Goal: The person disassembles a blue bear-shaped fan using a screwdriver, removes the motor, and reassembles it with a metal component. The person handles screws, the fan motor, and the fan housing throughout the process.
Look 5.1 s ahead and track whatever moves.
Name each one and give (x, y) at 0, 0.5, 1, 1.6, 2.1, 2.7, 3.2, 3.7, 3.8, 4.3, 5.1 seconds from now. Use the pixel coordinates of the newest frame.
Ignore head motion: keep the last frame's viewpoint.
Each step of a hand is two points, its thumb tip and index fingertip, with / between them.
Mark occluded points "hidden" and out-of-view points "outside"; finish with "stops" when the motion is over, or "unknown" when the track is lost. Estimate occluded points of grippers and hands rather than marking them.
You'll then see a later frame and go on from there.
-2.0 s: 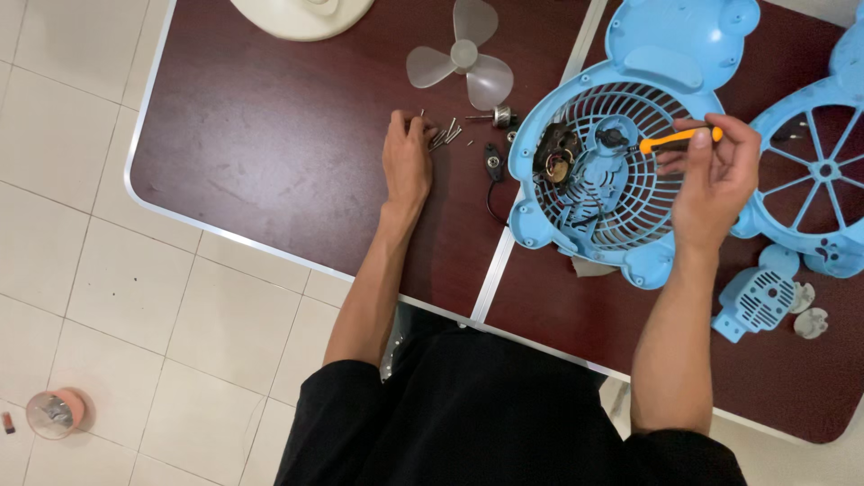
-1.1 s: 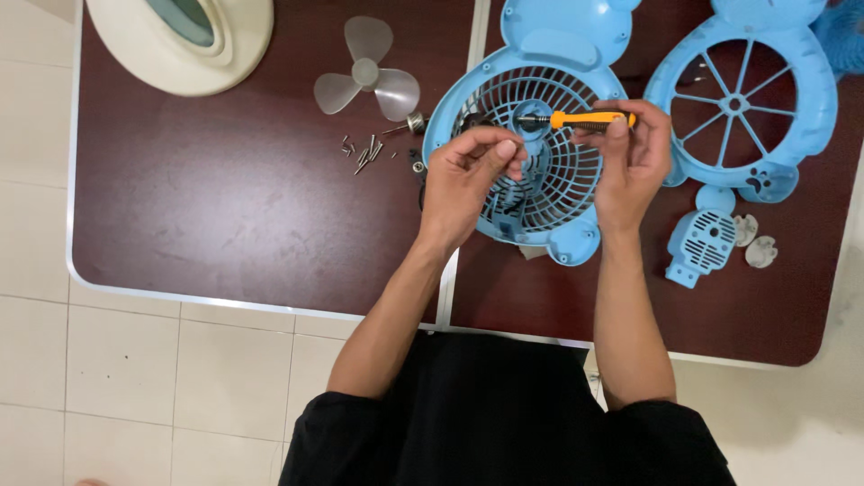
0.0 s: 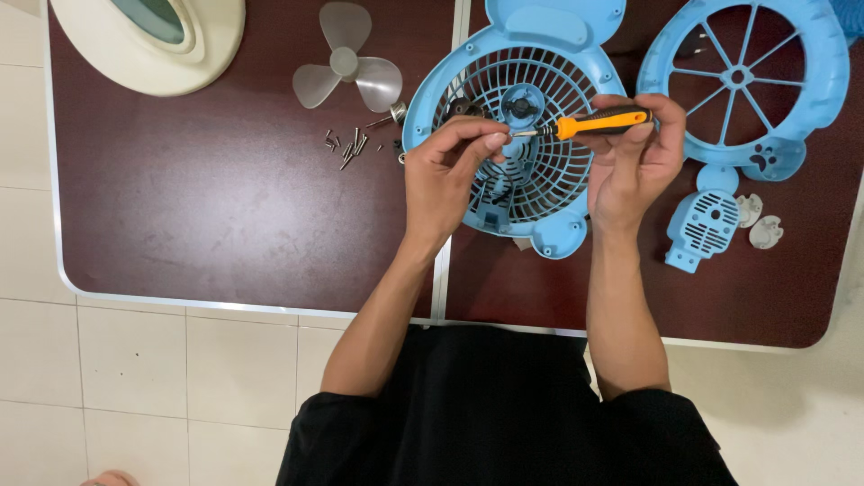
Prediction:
orange and black screwdriver: (587, 126) (582, 126) (579, 127) (581, 123) (593, 113) (612, 99) (597, 99) (585, 100) (581, 101) (573, 104) (564, 104)
small metal screw: (513, 135) (510, 133) (510, 133) (512, 127) (515, 112) (540, 98) (537, 102) hidden hidden hidden hidden
left hand: (498, 138)/(505, 128) (496, 138)/(503, 127) (499, 139)/(504, 129) (500, 128)/(507, 112) (474, 92)/(476, 81) (490, 142)/(478, 111) (516, 162)/(525, 118) (524, 165)/(523, 115) (524, 165)/(523, 115) (517, 160)/(522, 114) (517, 164)/(520, 116)
right hand: (643, 128)/(638, 99) (640, 131)/(634, 102) (632, 132)/(633, 103) (614, 129)/(630, 99) (629, 119)/(649, 88) (645, 99)/(667, 74) (617, 97)/(638, 77) (599, 97)/(618, 78) (594, 98)/(613, 79) (578, 105)/(596, 82) (564, 106)/(580, 81)

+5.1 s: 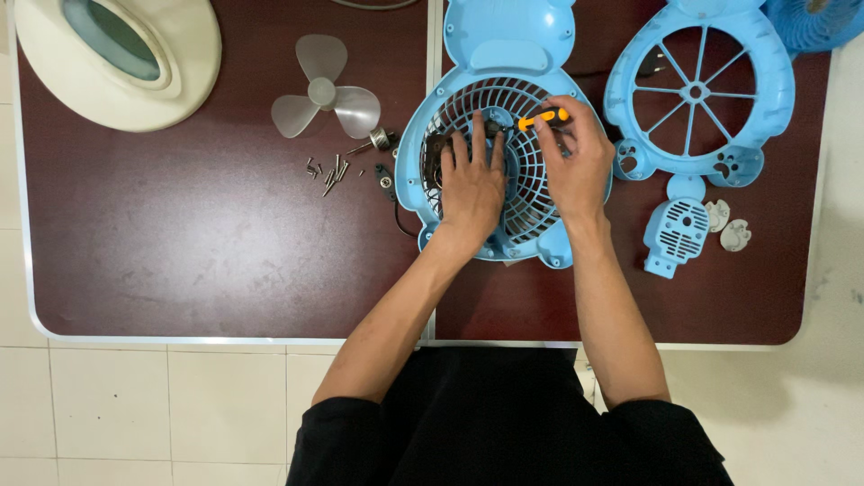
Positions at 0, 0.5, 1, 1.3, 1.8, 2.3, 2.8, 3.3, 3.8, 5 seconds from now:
orange and black screwdriver: (536, 120) (532, 119) (527, 119) stops
right hand: (537, 122)/(549, 99) (534, 118)/(537, 97) (536, 113)/(535, 91) (536, 116)/(535, 99) (538, 114)/(535, 98) (538, 113)/(531, 90) (529, 120)/(522, 105) (532, 118)/(526, 108) (531, 119)/(528, 109) (533, 112)/(529, 97)

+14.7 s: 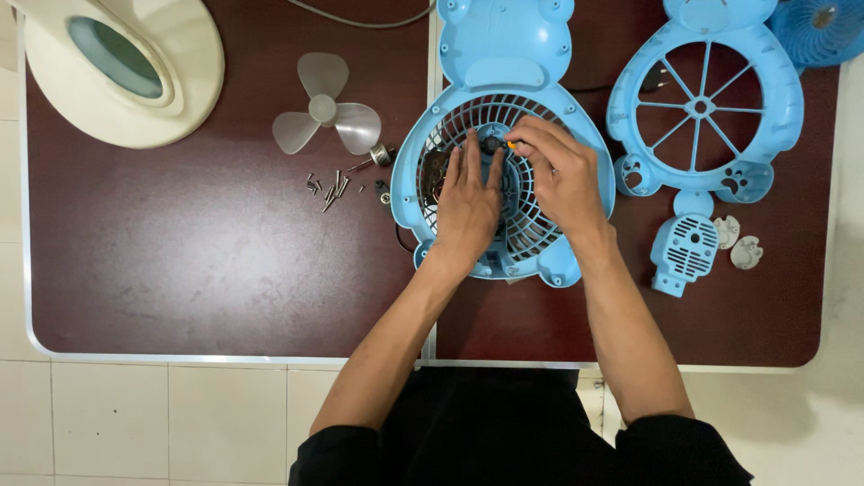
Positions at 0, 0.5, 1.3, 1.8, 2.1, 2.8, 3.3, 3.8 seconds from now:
right hand: (525, 142)/(513, 132) (524, 137)/(516, 133) (524, 140)/(513, 132) (525, 140)/(516, 132) (525, 137)/(519, 133) (526, 139)/(521, 131) (527, 137)/(524, 128) (532, 133)/(526, 117)

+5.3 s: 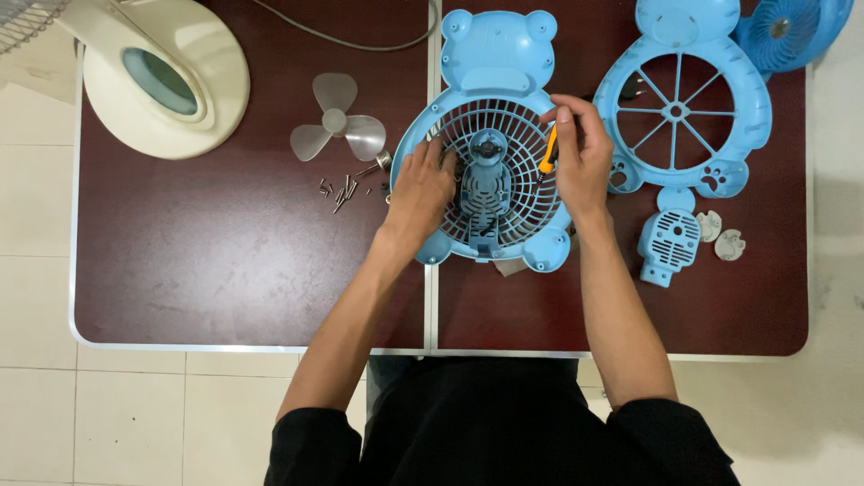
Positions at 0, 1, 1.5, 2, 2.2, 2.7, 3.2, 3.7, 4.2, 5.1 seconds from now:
orange and black screwdriver: (549, 153) (547, 156) (537, 155) (540, 164) (541, 166) (544, 168) (543, 167) (546, 165) (548, 163) (550, 174)
dark metal fan motor with taped coil: (452, 167) (464, 162) (483, 157) (495, 167) (493, 167) (493, 171) (491, 171) (501, 171) (495, 167) (486, 161)
left hand: (433, 184)/(450, 149) (454, 194)/(461, 135) (489, 190)/(475, 125) (502, 205)/(497, 138) (482, 167)/(473, 124) (485, 177)/(476, 139) (482, 175)/(477, 142) (497, 211)/(494, 139) (494, 203)/(482, 137) (490, 197)/(474, 135)
right hand: (562, 113)/(551, 101) (557, 119)/(548, 107) (516, 149)/(512, 138) (513, 160)/(513, 147) (512, 163)/(516, 148) (512, 165)/(517, 149) (509, 163)/(510, 148) (516, 159)/(517, 150) (541, 153)/(558, 127) (549, 172)/(546, 160)

